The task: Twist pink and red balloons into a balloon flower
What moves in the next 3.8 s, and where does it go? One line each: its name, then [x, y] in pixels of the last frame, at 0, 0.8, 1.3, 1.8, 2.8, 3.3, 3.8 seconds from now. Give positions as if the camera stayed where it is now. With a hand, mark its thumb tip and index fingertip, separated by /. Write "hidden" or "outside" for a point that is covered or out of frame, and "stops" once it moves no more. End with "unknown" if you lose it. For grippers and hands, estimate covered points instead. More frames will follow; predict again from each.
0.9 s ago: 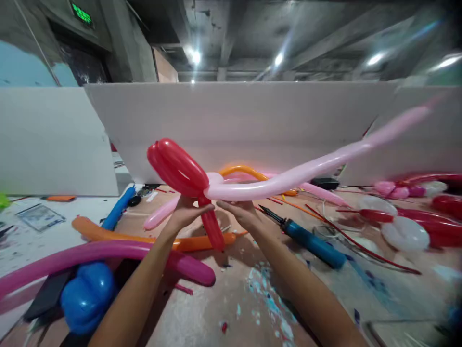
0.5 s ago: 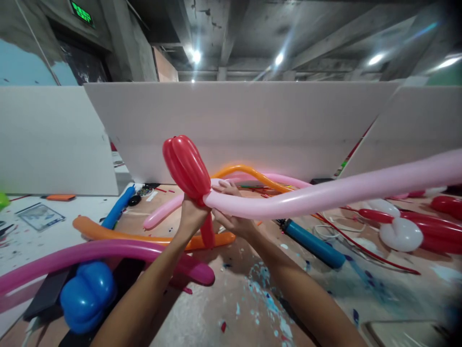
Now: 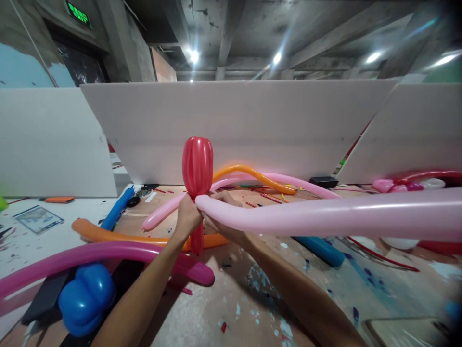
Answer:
red and pink balloon flower: [201, 195] [210, 201] [210, 199] [208, 203] [208, 201] [204, 206] [200, 171]
left hand: [207, 201]/[208, 194] [204, 221]/[209, 207] [209, 208]/[204, 208] unknown
right hand: [206, 212]/[210, 204] [225, 199]/[222, 191] [224, 200]/[224, 189] [222, 200]/[219, 193] [225, 195]/[229, 189] [227, 206]/[224, 196] [241, 178]/[241, 179]

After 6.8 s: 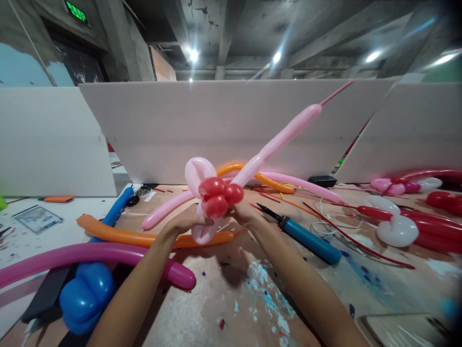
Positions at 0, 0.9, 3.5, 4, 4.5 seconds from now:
red and pink balloon flower: [219, 196] [220, 184] [212, 190] [211, 194] [219, 192]
left hand: [211, 222]/[216, 211] [217, 208]/[214, 200] [216, 214]/[218, 208] [210, 218]/[212, 210] unknown
right hand: [220, 197]/[222, 198] [221, 195]/[222, 195] [223, 191]/[226, 194] [217, 208]/[219, 203] [230, 191]/[227, 193]

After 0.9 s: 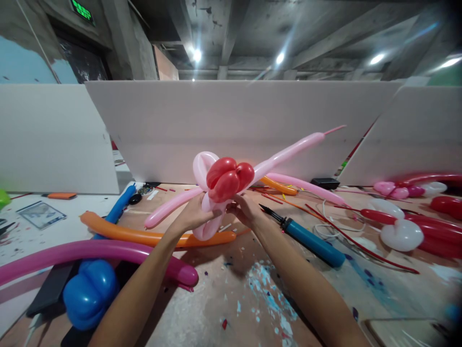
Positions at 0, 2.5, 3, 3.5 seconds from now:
red and pink balloon flower: [224, 184] [217, 189] [216, 194] [224, 192]
left hand: [221, 208]/[218, 199] [220, 214]/[222, 208] [214, 218]/[216, 210] unknown
right hand: [225, 195]/[225, 195] [228, 191]/[231, 194] [222, 208]/[223, 203] [235, 192]/[231, 193]

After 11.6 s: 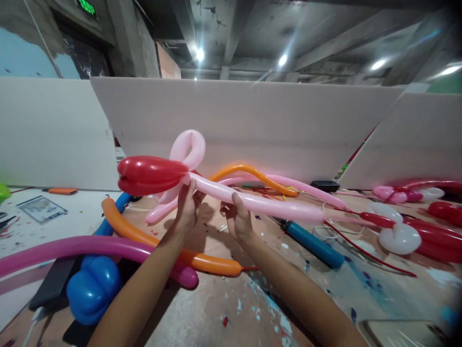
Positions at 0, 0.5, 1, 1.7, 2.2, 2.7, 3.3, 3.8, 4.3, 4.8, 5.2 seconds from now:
red and pink balloon flower: [185, 176] [182, 173] [183, 172] [189, 172] [177, 191] [190, 187] [195, 183] [184, 162] [187, 168] [213, 171] [223, 175]
right hand: [232, 195]/[228, 194] [223, 197]/[223, 198] [221, 198]/[222, 201] [221, 199]/[223, 204] [219, 202]/[221, 200] [237, 178]/[234, 189] [237, 181]/[237, 191] [234, 184]/[234, 186] [226, 195]/[227, 194] [234, 187]/[237, 186] [231, 191]/[230, 191]

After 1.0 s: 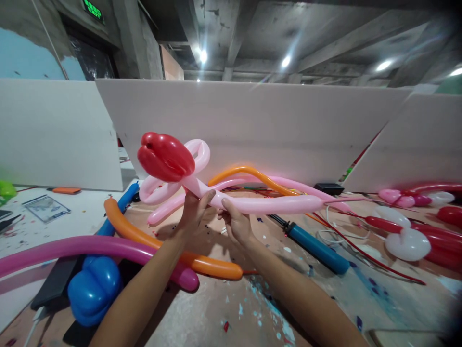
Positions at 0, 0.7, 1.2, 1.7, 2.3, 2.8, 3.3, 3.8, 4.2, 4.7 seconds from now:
red and pink balloon flower: [185, 173] [191, 173] [178, 192] [192, 188] [196, 184] [185, 163] [189, 170] [215, 173] [225, 177] [221, 176]
left hand: [216, 191]/[212, 188] [218, 193]/[212, 194] [196, 184]/[194, 189] [207, 179]/[205, 188] [207, 181]/[204, 187] [221, 188]/[216, 181] unknown
right hand: [223, 199]/[224, 203] [223, 201]/[224, 206] [221, 203]/[222, 201] [239, 180]/[236, 191] [239, 183]/[239, 193] [235, 185]/[236, 187] [228, 196]/[229, 196] [236, 189]/[239, 188] [233, 193]/[232, 192] [226, 199]/[230, 192]

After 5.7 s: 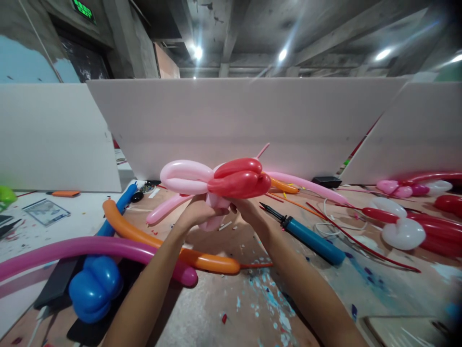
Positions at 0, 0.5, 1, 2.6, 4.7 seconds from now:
left hand: [222, 210]/[219, 196] [220, 212]/[217, 203] [222, 211]/[227, 212] unknown

